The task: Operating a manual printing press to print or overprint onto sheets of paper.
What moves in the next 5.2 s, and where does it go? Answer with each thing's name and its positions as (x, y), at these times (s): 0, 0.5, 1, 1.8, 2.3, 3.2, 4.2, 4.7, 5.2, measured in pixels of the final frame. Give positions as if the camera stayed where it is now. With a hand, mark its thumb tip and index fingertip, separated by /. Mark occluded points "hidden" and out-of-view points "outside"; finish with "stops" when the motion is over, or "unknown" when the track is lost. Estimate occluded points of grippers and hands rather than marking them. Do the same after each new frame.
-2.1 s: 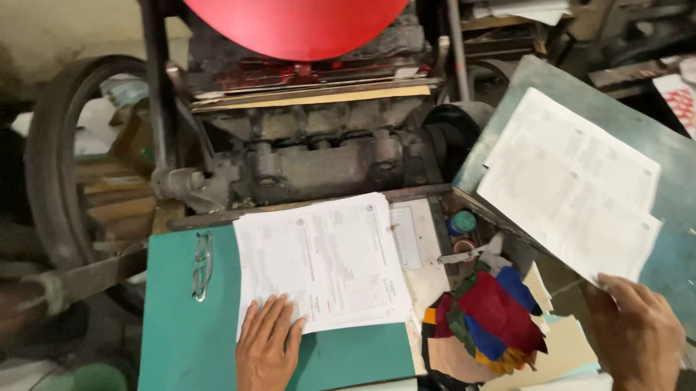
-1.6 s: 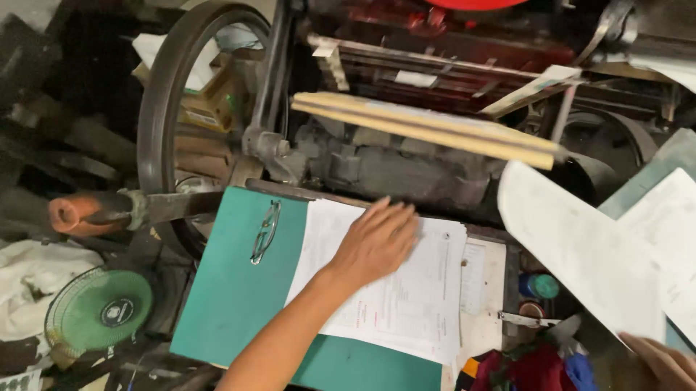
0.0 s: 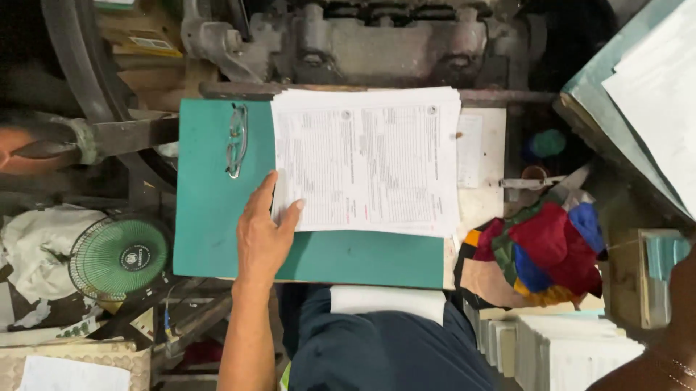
printed form sheet: hidden hidden (410, 1) (352, 182) (367, 194) (367, 194) hidden hidden hidden
printed form sheet: hidden hidden (540, 47) outside outside (386, 29) (350, 202) (372, 190) (372, 190)
printed form sheet: hidden hidden hidden (680, 87) outside (508, 77) hidden hidden (399, 14)
printed form sheet: hidden hidden hidden hidden hidden (688, 151) (688, 151) (643, 139) (585, 124)
left hand: (299, 206)/(272, 175) (304, 176)/(281, 147) (399, 76)/(378, 32) (311, 243)/(305, 225) (319, 239)/(308, 222) (379, 98)/(353, 60) (326, 258)/(308, 240) (335, 240)/(317, 220) (406, 107)/(394, 72)

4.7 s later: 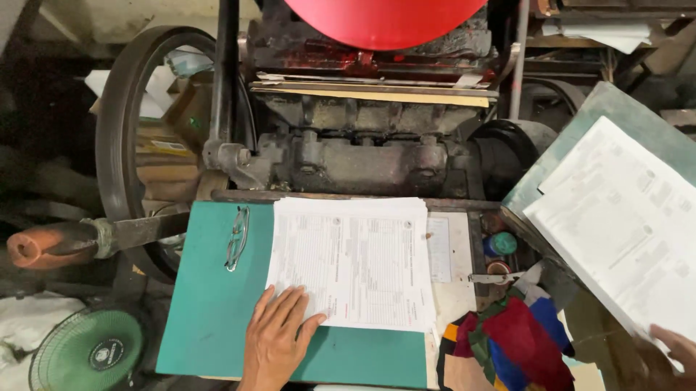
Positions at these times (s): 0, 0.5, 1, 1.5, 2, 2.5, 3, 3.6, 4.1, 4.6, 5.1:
printed form sheet: hidden (368, 130) (337, 212) (333, 276) (351, 267) (351, 267) (351, 267) hidden hidden hidden hidden
printed form sheet: (549, 220) (501, 210) (364, 138) (365, 133) (367, 126) (369, 119) (353, 172) (332, 271) (352, 272) stops
printed form sheet: hidden hidden (585, 243) (585, 243) (632, 263) (620, 232) (406, 145) (361, 117) (360, 141) (360, 162) (360, 184)
printed form sheet: hidden hidden hidden hidden hidden hidden (564, 247) (564, 247) (652, 261) (630, 242) (389, 153)
left hand: (319, 315)/(302, 296) (377, 196)/(366, 170) (298, 256)/(306, 239) (312, 333)/(299, 318) (312, 314)/(302, 297) (349, 244)/(340, 223) (339, 196)/(337, 191) (308, 330)/(302, 315) (317, 317)/(308, 300) (343, 282)/(335, 265) (323, 193)/(331, 193)

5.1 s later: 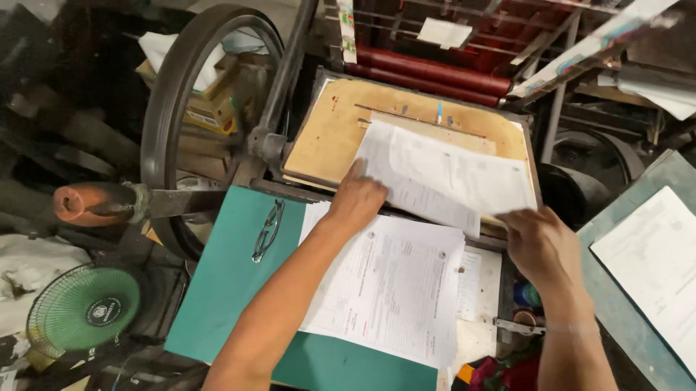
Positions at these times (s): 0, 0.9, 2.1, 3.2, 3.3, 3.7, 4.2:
printed form sheet: (411, 193) (398, 278) (398, 278) hidden hidden hidden hidden
printed form sheet: (462, 172) hidden (436, 153) (375, 278) (386, 278) stops
printed form sheet: (652, 266) (661, 262) (598, 274) hidden hidden hidden (440, 143)
printed form sheet: hidden hidden hidden (648, 330) (648, 330) outside (644, 323)
left hand: (368, 193)/(376, 195) (327, 322)/(322, 306) (415, 213)/(410, 182) (338, 342)/(327, 312) (341, 341)/(329, 309) (340, 328)/(333, 302) (419, 237)/(420, 210)
right hand: (515, 222)/(503, 215) (678, 239)/outside (625, 336)/(614, 315) (587, 370)/(666, 355) unknown

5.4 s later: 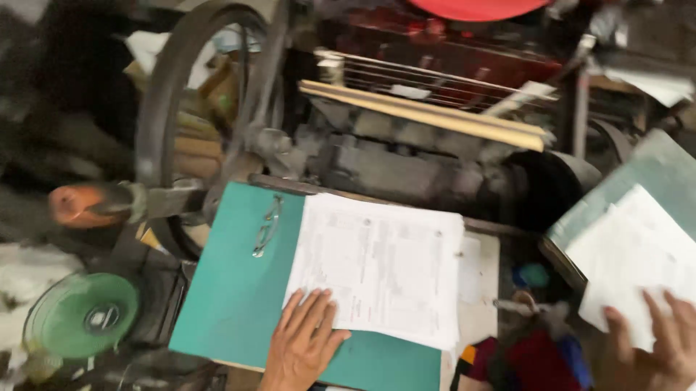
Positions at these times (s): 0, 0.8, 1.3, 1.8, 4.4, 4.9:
printed form sheet: hidden hidden (407, 125) (358, 244) hidden hidden
printed form sheet: (642, 272) (630, 286) (492, 176) (409, 134) (364, 266) (364, 266)
printed form sheet: hidden hidden (612, 244) (612, 244) (638, 284) (596, 259)
left hand: (346, 333)/(330, 308) (364, 294)/(354, 270) (389, 184)/(377, 158) (299, 312)/(311, 296) (148, 241)/(143, 221) unknown
right hand: (598, 314)/(611, 306) outside/(659, 372) (546, 239)/(535, 231) (458, 163)/(445, 157) (661, 386)/(652, 386) unknown

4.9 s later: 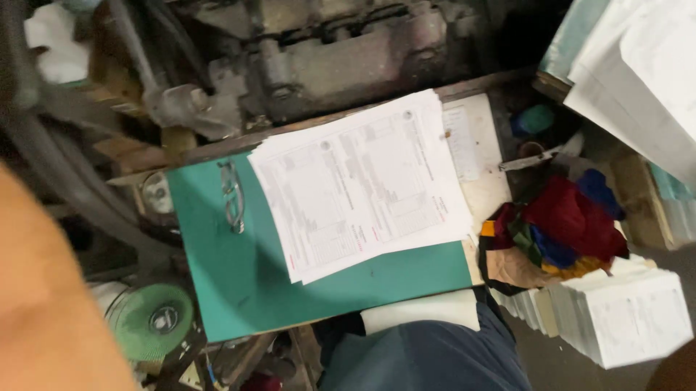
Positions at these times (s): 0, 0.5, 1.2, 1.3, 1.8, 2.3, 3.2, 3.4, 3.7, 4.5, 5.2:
printed form sheet: (602, 82) (519, 77) (289, 22) (293, 34) hidden hidden (285, 116) (237, 225) (282, 256) (321, 247) (321, 247)
printed form sheet: hidden hidden (607, 96) (607, 96) (607, 96) (646, 102) (339, 31) (307, 32) (292, 38) (295, 35) (297, 32)
printed form sheet: hidden hidden hidden hidden hidden hidden (604, 88) (604, 88) (604, 88) (659, 90) (456, 53)

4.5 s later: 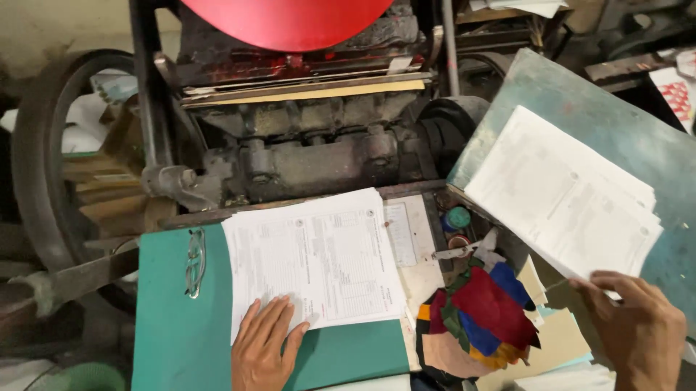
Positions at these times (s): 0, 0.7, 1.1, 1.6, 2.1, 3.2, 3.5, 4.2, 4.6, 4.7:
printed form sheet: (310, 132) (311, 131) (278, 223) (300, 277) (313, 285) (313, 285) hidden hidden hidden hidden
printed form sheet: (563, 201) (421, 158) (326, 120) hidden hidden (289, 223) (301, 268) (319, 265) stops
printed form sheet: hidden hidden (526, 200) (526, 200) (566, 202) (314, 127) (307, 119) stops
printed form sheet: hidden hidden hidden hidden hidden (519, 187) (519, 187) (564, 192) (539, 195) (510, 191)
left hand: (302, 323)/(289, 305) (335, 181)/(306, 154) (258, 283)/(268, 262) (316, 337)/(294, 317) (305, 322)/(290, 303) (257, 292)/(265, 267) (282, 335)/(283, 317) (302, 328)/(287, 309) (318, 245)/(308, 226) (327, 217)/(316, 194)
right hand: (581, 280)/(598, 290) (487, 200)/(471, 195) (383, 140)/(368, 137) (474, 248)/(500, 220) (583, 279)/(591, 280) (371, 144)/(362, 143) (371, 181)/(366, 164) (573, 268)/(592, 266) (561, 271)/(565, 258) (539, 258)/(535, 248)

